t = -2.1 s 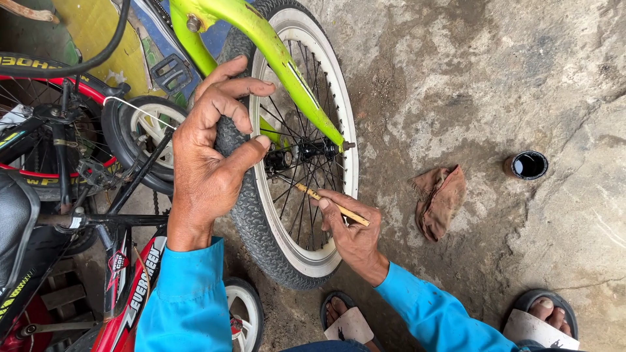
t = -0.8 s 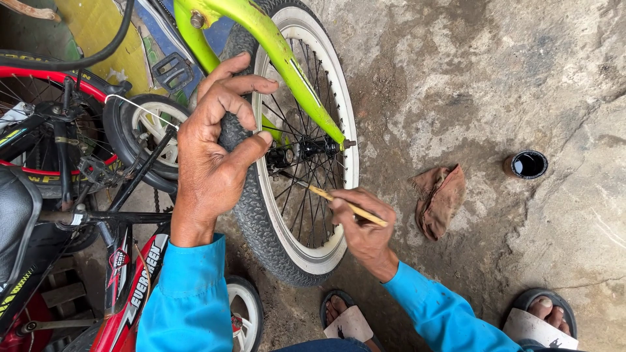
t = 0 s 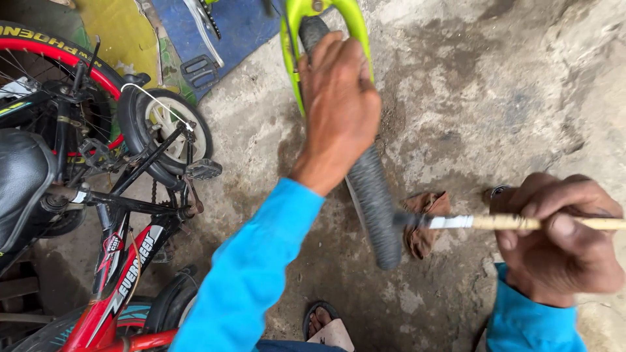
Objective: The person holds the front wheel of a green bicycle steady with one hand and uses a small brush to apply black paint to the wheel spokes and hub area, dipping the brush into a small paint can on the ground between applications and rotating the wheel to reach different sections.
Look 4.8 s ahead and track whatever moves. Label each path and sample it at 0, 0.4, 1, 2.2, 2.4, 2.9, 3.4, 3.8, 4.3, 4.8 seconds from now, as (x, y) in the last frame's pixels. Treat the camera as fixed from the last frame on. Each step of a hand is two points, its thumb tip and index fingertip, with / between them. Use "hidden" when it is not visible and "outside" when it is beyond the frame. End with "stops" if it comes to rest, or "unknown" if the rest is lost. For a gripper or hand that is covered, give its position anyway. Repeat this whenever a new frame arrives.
small wooden paintbrush: (509, 223) (428, 213) (342, 224) (350, 202) (344, 185) (330, 176) (335, 171) (341, 170) (337, 176) (485, 179)
green bicycle's white-rimmed front wheel: (352, 145) (356, 149) (337, 140) (337, 136) (337, 138) (338, 138) (339, 139) (338, 138) (338, 138) (345, 142)
left hand: (360, 71)/(365, 58) (397, 81)/(381, 45) (399, 80)/(382, 56) (398, 78)/(383, 53) (398, 74)/(386, 54) (405, 78)/(389, 55) (402, 75)/(388, 63) (400, 74)/(389, 65) (400, 74)/(386, 67) (374, 100)/(365, 103)
right hand: (551, 215)/(533, 216) (415, 226)/(406, 211) (333, 220)/(338, 203) (341, 194)/(336, 185) (337, 190)/(332, 179) (326, 187)/(317, 178) (333, 186)/(322, 182) (337, 179)/(329, 173) (332, 185)/(325, 183) (504, 181)/(485, 175)

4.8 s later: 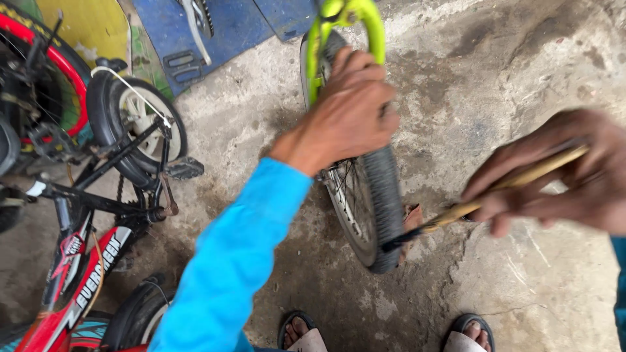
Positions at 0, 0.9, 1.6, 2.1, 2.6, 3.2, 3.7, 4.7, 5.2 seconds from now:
small wooden paintbrush: (486, 198) (429, 181) (473, 190) (446, 170) (441, 154) (447, 151) (448, 156) (453, 159) (442, 173)
green bicycle's white-rimmed front wheel: (352, 154) (393, 135) (402, 126) (393, 125) stops
left hand: (385, 118)/(375, 119) (378, 122)/(367, 139) (482, 43)/(450, 74) (491, 44)/(450, 80) (497, 43)/(452, 78) (502, 45)/(456, 72) (498, 48)/(455, 75) stops
right hand: (503, 201)/(486, 195) (445, 182)/(438, 177) (474, 194)/(472, 185) (434, 170)/(430, 162) (426, 160)/(420, 160) (431, 158)/(421, 160) (429, 160)/(418, 162) (433, 164)/(429, 158) (422, 178)/(418, 168)

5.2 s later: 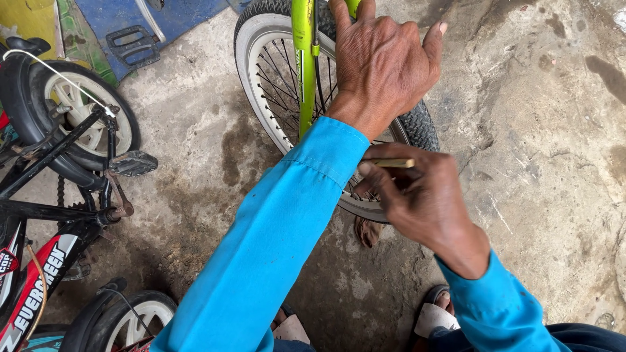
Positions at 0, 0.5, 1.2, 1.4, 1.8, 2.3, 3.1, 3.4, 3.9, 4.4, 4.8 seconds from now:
small wooden paintbrush: (385, 163) (377, 171) (372, 168) (372, 164) (371, 161) (425, 171) (593, 139) (589, 121) (549, 126) (492, 119) (479, 150)
green bicycle's white-rimmed front wheel: (335, 110) (340, 110) (343, 110) (344, 110) (341, 112) (340, 119) (353, 124) (351, 130) (321, 142) (310, 136) (291, 136)
left hand: (438, 24)/(400, 52) (439, 38)/(400, 51) (435, 51)/(405, 41) (438, 50)/(406, 36) (432, 50)/(400, 45) (417, 54)/(386, 59) (411, 59)/(392, 52) (404, 75)/(389, 66) (331, 105)/(284, 110) (290, 102)/(254, 69) (241, 131)/(207, 93)
right hand: (366, 170)/(362, 159) (368, 179)/(359, 167) (365, 171)/(358, 161) (361, 168)/(354, 156) (360, 163)/(355, 153) (426, 172)/(422, 162) outside/(616, 147) outside (585, 137)/(557, 125) (522, 123)/(506, 118) (478, 150)/(464, 153)

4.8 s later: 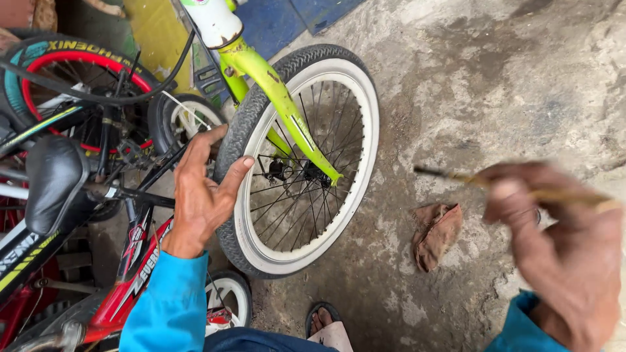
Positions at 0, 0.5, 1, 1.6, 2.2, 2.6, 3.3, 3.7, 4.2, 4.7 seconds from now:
small wooden paintbrush: (514, 188) (488, 218) (475, 205) (488, 210) (466, 193) (450, 180) (417, 192) (351, 207) (333, 208) (324, 203)
green bicycle's white-rimmed front wheel: (299, 163) (289, 168) (289, 172) (289, 172) (310, 163) (307, 155) (311, 152) (306, 156) (298, 160) (297, 159)
left hand: (251, 160)/(226, 131) (237, 169)/(210, 140) outside/(396, 341) outside (236, 161)/(212, 149) (224, 146)/(215, 144) (224, 143)/(218, 146) stops
right hand: (506, 188)/(497, 188) (467, 210)/(467, 205) (453, 199)/(459, 197) (469, 208)/(471, 205) (451, 187)/(450, 189) (444, 178)/(443, 172) (411, 193)/(407, 188) (352, 211)/(350, 201) (329, 211)/(330, 200) (319, 207)/(323, 196)

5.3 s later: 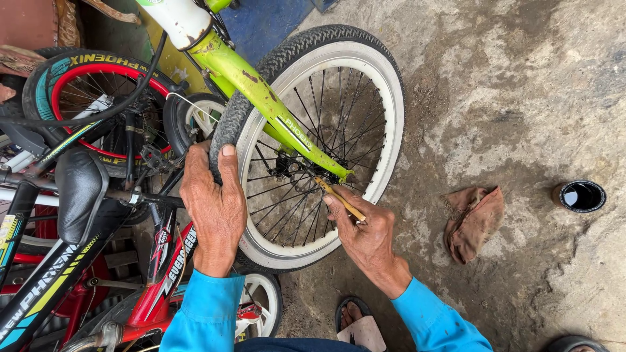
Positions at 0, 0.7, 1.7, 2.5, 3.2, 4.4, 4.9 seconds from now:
right hand: (329, 202)/(334, 187) (327, 198)/(330, 185) (331, 190)/(332, 182) (323, 198)/(326, 184) (324, 190)/(327, 183) (329, 192)/(330, 182) (326, 195)/(326, 187)

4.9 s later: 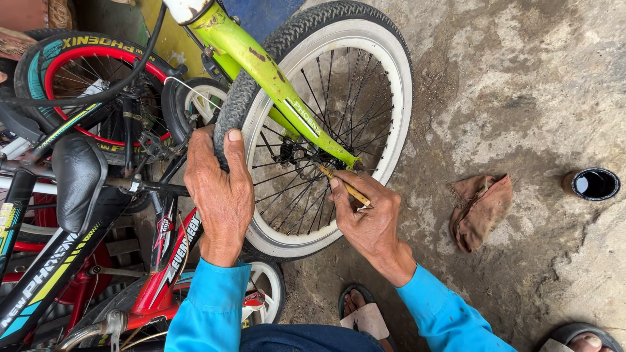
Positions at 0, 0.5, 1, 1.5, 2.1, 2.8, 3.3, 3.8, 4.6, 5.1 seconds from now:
small wooden paintbrush: (340, 182) (335, 189) (356, 204) (489, 97) (485, 109) (485, 164) (448, 191) (569, 147) outside outside
green bicycle's white-rimmed front wheel: (314, 138) (313, 139) (311, 143) (299, 156) (276, 166) (284, 164) (276, 165) (281, 165) (289, 162) (288, 162)
left hand: (232, 133)/(225, 135) (231, 133)/(225, 135) (232, 133)/(221, 132) (226, 130)/(217, 137) (230, 127)/(219, 116) (238, 124)/(224, 117) (239, 116)/(224, 101) (258, 94)/(233, 82) (270, 100)/(228, 84) (269, 102)/(228, 88)
right hand: (335, 181)/(334, 174) (327, 189)/(326, 177) (357, 196)/(353, 196) (507, 95)/(502, 88) (486, 108)/(479, 100) (484, 171)/(480, 160) (448, 197)/(445, 188) (564, 147)/(566, 145) (622, 187)/(625, 178) (622, 188)/outside

